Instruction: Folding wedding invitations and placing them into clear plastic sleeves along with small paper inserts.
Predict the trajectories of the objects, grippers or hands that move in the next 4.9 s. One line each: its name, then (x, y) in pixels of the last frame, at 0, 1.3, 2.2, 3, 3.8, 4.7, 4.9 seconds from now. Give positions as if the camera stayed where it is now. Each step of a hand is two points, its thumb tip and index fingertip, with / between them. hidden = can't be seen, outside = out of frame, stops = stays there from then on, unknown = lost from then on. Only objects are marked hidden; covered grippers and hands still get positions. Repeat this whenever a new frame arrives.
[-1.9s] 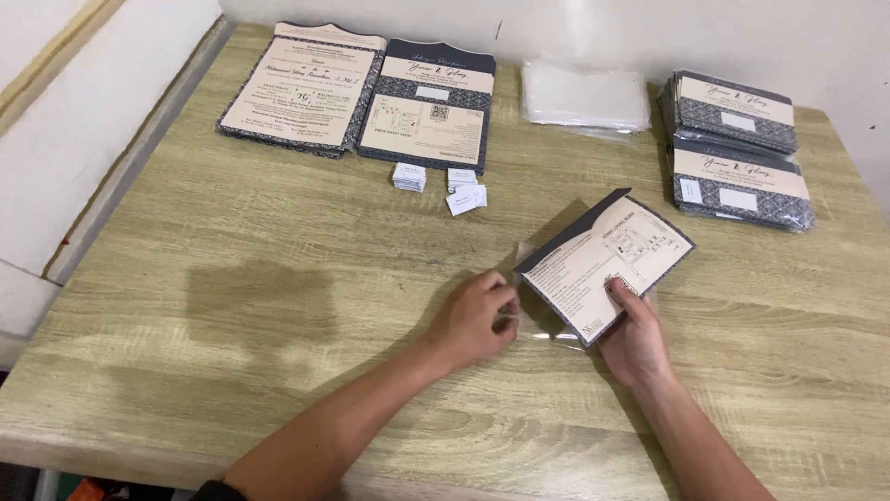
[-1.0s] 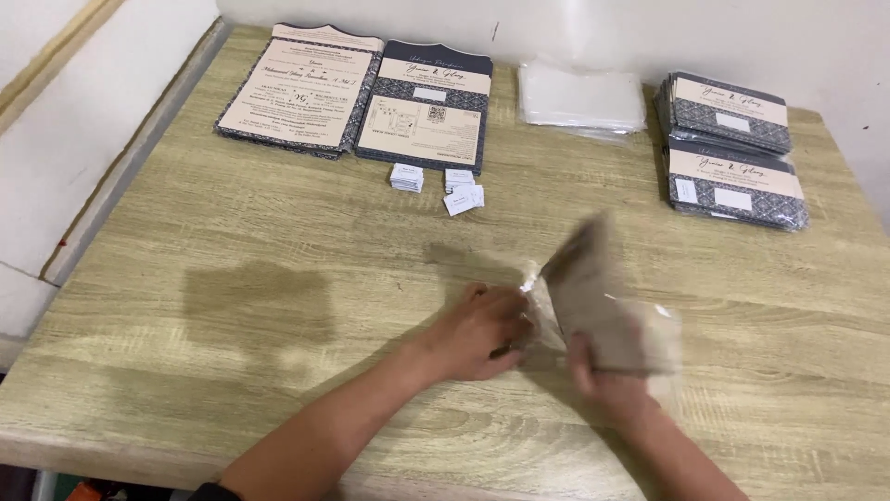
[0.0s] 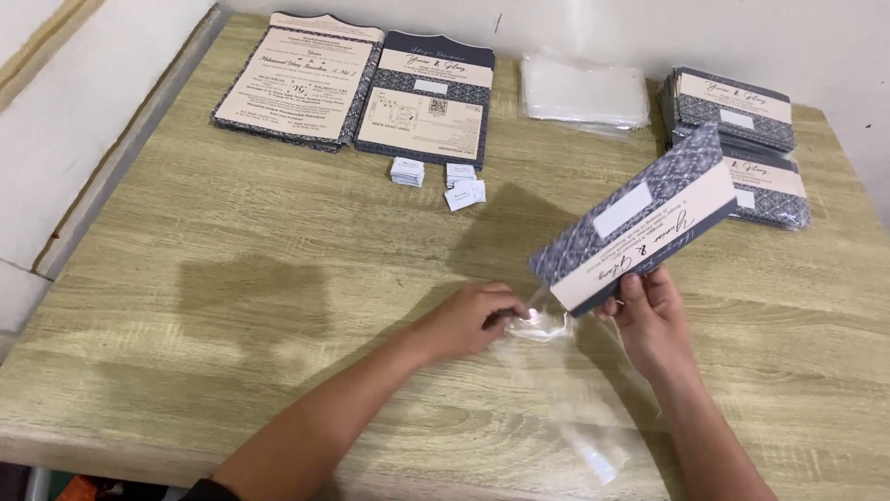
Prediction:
navy and cream folded wedding invitation: (637, 223) (619, 262) (660, 224) (587, 295) (617, 397) (623, 408) (621, 412)
clear plastic sleeve: (563, 390) (531, 417) (537, 277) (506, 308) (488, 281) stops
left hand: (506, 328)/(521, 323) (516, 337)/(527, 307) (507, 315)/(504, 264) (511, 309)/(505, 286) (528, 343)/(473, 270) (522, 343)/(509, 312) (519, 337)/(506, 314)
right hand: (633, 276)/(631, 273) (598, 283)/(602, 255) (652, 276)/(639, 264) (617, 305)/(608, 293) (626, 369)/(587, 342) (618, 368)/(582, 353) (614, 372)/(578, 357)

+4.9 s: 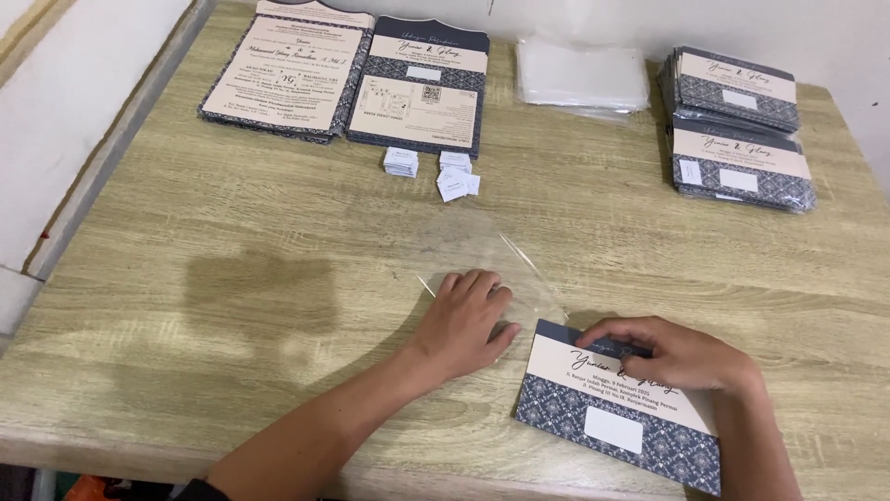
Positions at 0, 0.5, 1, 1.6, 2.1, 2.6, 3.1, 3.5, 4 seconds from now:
navy and cream folded wedding invitation: (620, 402) (622, 410) (617, 381) (619, 379) (621, 385) (617, 377) (620, 380) (643, 385) (620, 421)
left hand: (517, 328)/(503, 305) (513, 317)/(504, 306) (522, 333)/(507, 309) (510, 341)/(517, 314) (513, 358)/(499, 338) (514, 367)/(500, 343) (507, 352)/(500, 352) (498, 363)/(498, 350) (498, 341)/(495, 346)
right hand: (614, 362)/(577, 347) (618, 364)/(576, 350) (628, 347)/(588, 322) (631, 343)/(593, 317) (633, 347)/(593, 322) (628, 340)/(593, 312) (631, 345)/(594, 318) (635, 355)/(597, 320) (621, 371)/(565, 346)

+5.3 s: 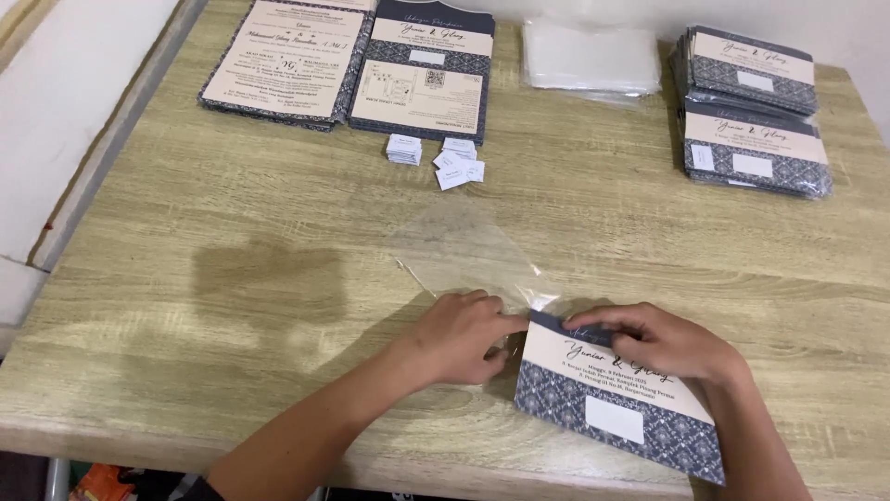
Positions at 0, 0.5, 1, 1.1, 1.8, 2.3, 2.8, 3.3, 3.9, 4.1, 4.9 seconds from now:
navy and cream folded wedding invitation: (619, 394) (614, 386) (613, 394) (606, 388) (600, 368) (607, 379) (606, 382) (635, 358) (564, 355) (569, 350) (571, 323)
clear plastic sleeve: (470, 264) (465, 265) (472, 266) (470, 265) (457, 262) (463, 266) (465, 263) (538, 249) (553, 235) (562, 255) (565, 267)
left hand: (503, 353)/(525, 327) (500, 349)/(510, 329) (502, 356)/(503, 326) (502, 356)/(504, 327) (488, 355)/(503, 340) (494, 360)/(503, 352) (492, 361)/(512, 355) (516, 290)/(488, 303) (521, 296)/(510, 312) (541, 308)/(527, 303) (518, 293)/(504, 302)
right hand: (615, 341)/(566, 329) (613, 333)/(565, 318) (610, 340)/(556, 324) (609, 336)/(553, 317) (614, 321)/(571, 297) (617, 331)/(580, 301) (594, 320)/(568, 292) (649, 304)/(632, 291) (593, 310)/(584, 282) (594, 296)/(592, 285) (578, 308)/(585, 274)

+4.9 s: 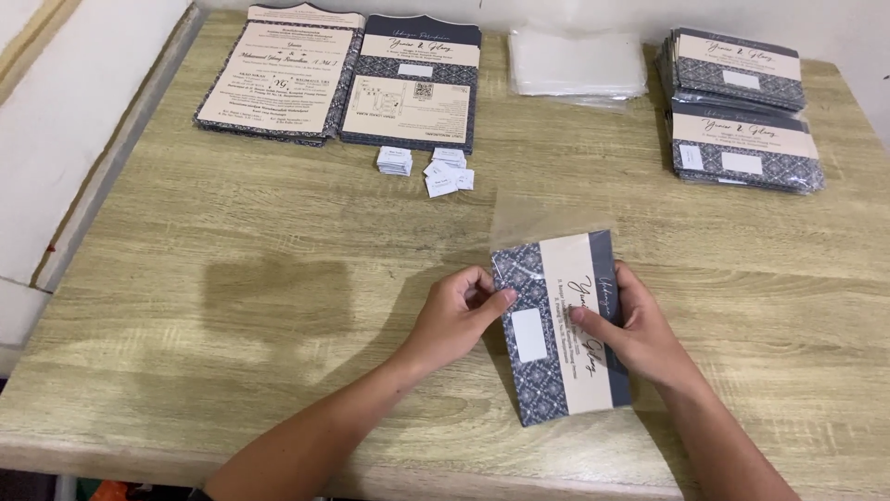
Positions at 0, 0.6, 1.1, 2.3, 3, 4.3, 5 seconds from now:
navy and cream folded wedding invitation: (560, 327) (572, 327) (566, 317) (542, 304) (519, 325) (536, 262) (541, 249)
clear plastic sleeve: (553, 271) (566, 284) (560, 272) (539, 287) (519, 304) (534, 241) (541, 249)
left hand: (508, 298)/(494, 307) (510, 283)/(516, 296) (518, 314)/(507, 292) (514, 308)/(505, 291) (517, 279)/(495, 278) (511, 315)/(483, 267) (514, 327)/(479, 258)
right hand: (567, 312)/(574, 278) (584, 297)/(594, 268) (576, 298)/(595, 278) (563, 313)/(562, 271) (548, 336)/(535, 298) (565, 310)/(576, 269) (566, 297)/(582, 268)

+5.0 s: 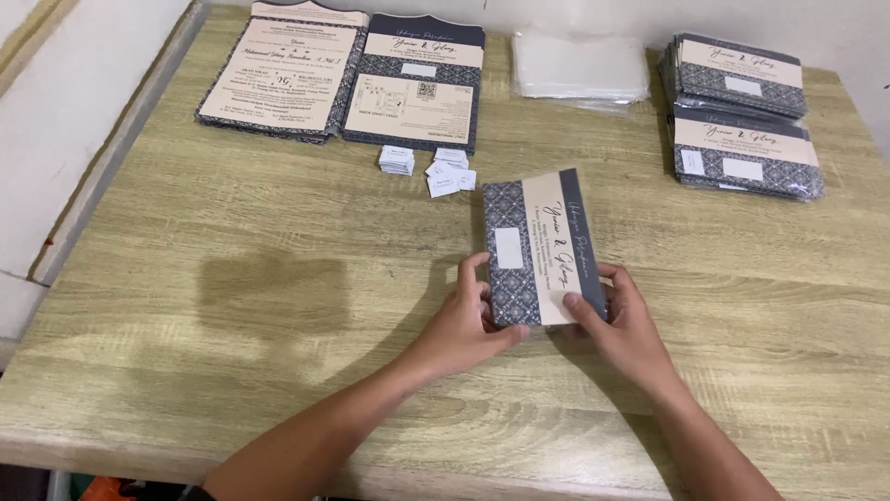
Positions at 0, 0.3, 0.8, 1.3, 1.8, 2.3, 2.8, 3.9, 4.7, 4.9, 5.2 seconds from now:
navy and cream folded wedding invitation: (542, 250) (539, 249) (539, 247) (539, 250) (524, 252) stops
clear plastic sleeve: (542, 250) (539, 250) (539, 249) (539, 251) (524, 254) (524, 258) stops
left hand: (514, 328)/(480, 259) (508, 332)/(494, 271) (517, 341)/(538, 327) (515, 343)/(531, 333) (529, 349)/(529, 327) (521, 340)/(519, 333) (518, 340)/(529, 328) (506, 342)/(513, 338) (514, 341)/(509, 344) (512, 343)/(508, 343) (518, 345)/(517, 335)
right hand: (567, 299)/(582, 270) (569, 292)/(590, 264) (578, 316)/(576, 288) (561, 335)/(559, 327) (558, 330)/(559, 328) (576, 332)/(571, 320) (581, 336)/(582, 334) (590, 330)/(585, 326) (589, 320)/(585, 314) (591, 318)/(584, 315) (592, 330)/(580, 315)

